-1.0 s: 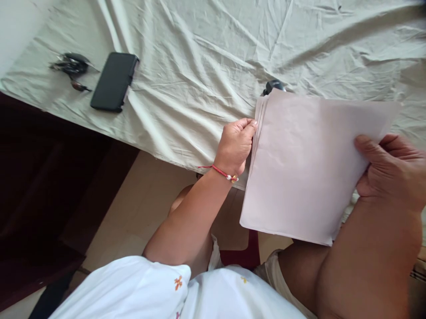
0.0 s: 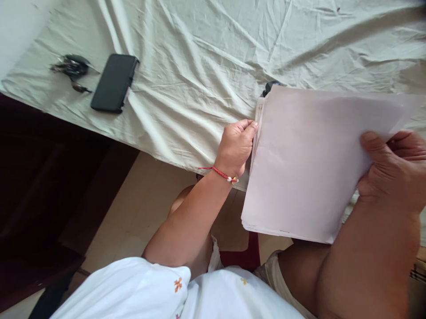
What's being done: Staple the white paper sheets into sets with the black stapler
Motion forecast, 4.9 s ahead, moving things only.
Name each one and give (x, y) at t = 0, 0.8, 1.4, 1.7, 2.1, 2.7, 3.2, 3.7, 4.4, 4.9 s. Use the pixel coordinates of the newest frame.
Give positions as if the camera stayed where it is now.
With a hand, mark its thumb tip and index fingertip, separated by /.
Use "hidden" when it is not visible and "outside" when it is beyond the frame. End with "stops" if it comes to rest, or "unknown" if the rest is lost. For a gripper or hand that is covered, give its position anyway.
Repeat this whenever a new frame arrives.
stack of white paper sheets: (309, 164) (309, 164) (311, 163) (311, 164) (310, 164) (310, 164) (309, 167) (308, 168) (306, 170) (304, 172)
left hand: (257, 123)/(261, 132) (258, 122)/(262, 132) (257, 122)/(261, 133) (261, 121)/(262, 133) (265, 117)/(263, 132) (260, 124)/(261, 138) (259, 127)/(256, 141) (258, 129)/(257, 140) (258, 127)/(255, 138) (266, 119)/(258, 137)
right hand: (360, 135)/(380, 135) (361, 135)/(379, 133) (368, 137)/(390, 129) (366, 137)/(388, 130) (364, 136)/(386, 130) (373, 133)/(389, 130) (369, 137)/(388, 130) (370, 137)/(388, 133) (364, 139)/(385, 136) (359, 139)/(373, 136)

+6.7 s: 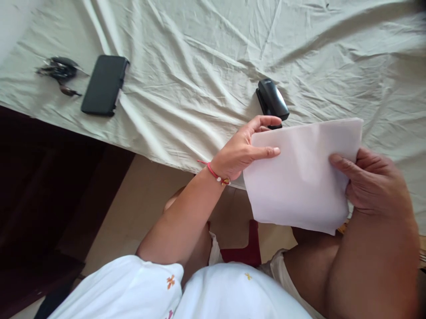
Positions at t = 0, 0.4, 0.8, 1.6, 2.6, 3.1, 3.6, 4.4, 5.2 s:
stack of white paper sheets: (301, 175) (308, 181) (313, 181) (312, 179) (312, 179) (314, 172) (312, 163) (304, 161) (303, 158)
black stapler: (272, 101) (272, 101) (272, 101) (275, 100) (276, 100) (274, 104) (272, 82) stops
left hand: (284, 149)/(282, 127) (268, 136)/(267, 139) (263, 132)/(265, 139) (279, 120)/(290, 102) (268, 125)/(292, 120) (269, 111)/(288, 94) (270, 103)/(263, 131) (257, 123)/(257, 133) (251, 128)/(259, 131)
right hand: (331, 156)/(327, 145) (337, 154)/(334, 144) (340, 155)/(338, 147) (347, 159)/(345, 154) (350, 158)/(350, 153) (351, 163)/(354, 158) (355, 144)/(362, 142) (342, 143)/(353, 131) (345, 142)/(354, 129)

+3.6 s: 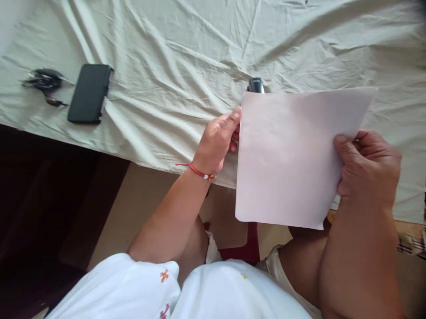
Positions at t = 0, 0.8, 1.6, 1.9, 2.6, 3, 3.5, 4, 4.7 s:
stack of white paper sheets: (294, 158) (287, 156) (286, 153) (286, 152) (285, 151) (288, 151) stops
left hand: (246, 102)/(245, 129) (240, 122)/(240, 131) (235, 127)/(241, 129) (234, 124)/(241, 129) (235, 124)/(233, 120) (235, 125)/(238, 125) (241, 124)/(240, 130) (240, 122)/(238, 125) (237, 126)/(244, 126)
right hand: (334, 137)/(341, 134) (323, 137)/(333, 124) (326, 135)/(334, 122) (326, 133)/(334, 123) (328, 132)/(346, 130) (333, 129)/(350, 127) (331, 129)/(345, 127) (336, 130)/(349, 124) (336, 129)/(347, 124)

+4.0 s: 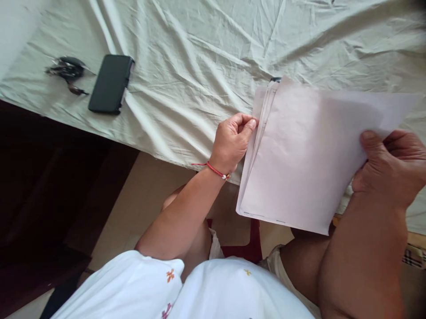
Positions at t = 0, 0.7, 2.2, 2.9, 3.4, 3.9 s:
stack of white paper sheets: (308, 155) (308, 155) (309, 155) (304, 154) (302, 156) (291, 155)
left hand: (261, 121)/(258, 125) (257, 125)/(265, 126) (254, 129)/(264, 131) (258, 124)/(263, 130) (258, 122)/(261, 131) (257, 125)/(256, 132)
right hand: (361, 136)/(376, 130) (360, 135)/(373, 130) (368, 136)/(381, 135) (361, 135)/(370, 135) (360, 133)/(372, 131) (347, 133)/(351, 126)

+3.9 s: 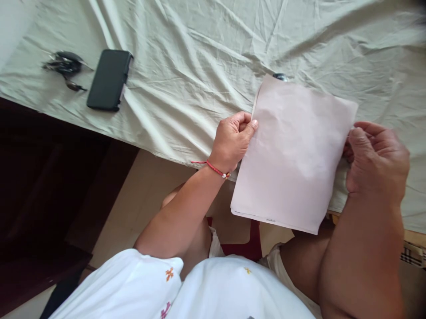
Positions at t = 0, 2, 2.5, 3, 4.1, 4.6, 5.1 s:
stack of white paper sheets: (293, 153) (322, 80) (301, 118) (290, 148) (287, 149) (305, 175) (305, 152)
left hand: (258, 122)/(257, 130) (229, 99)/(214, 87) (233, 136)/(223, 116) (228, 137)/(239, 122) (255, 150)/(252, 153) (271, 152)/(262, 163) (268, 114)/(270, 124)

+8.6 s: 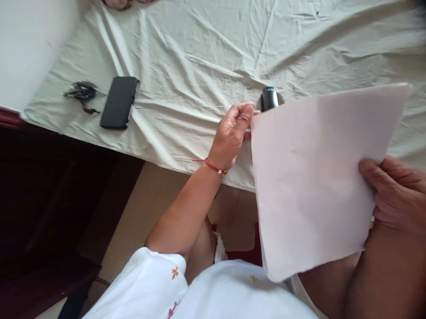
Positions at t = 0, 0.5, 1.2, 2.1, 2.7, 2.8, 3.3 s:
stack of white paper sheets: (318, 179) (294, 159) (301, 161) (293, 162) stops
left hand: (252, 106)/(260, 111) (263, 121)/(257, 128) (258, 116)/(255, 125) (256, 117)/(256, 124) (257, 116)/(255, 122) (256, 117)/(254, 123) (252, 112)/(256, 118)
right hand: (355, 163)/(350, 154) (331, 138)/(334, 137) (342, 137)/(348, 131) (332, 137)/(342, 134) (341, 137)/(348, 129) (341, 136)/(348, 129) (337, 136)/(345, 131)

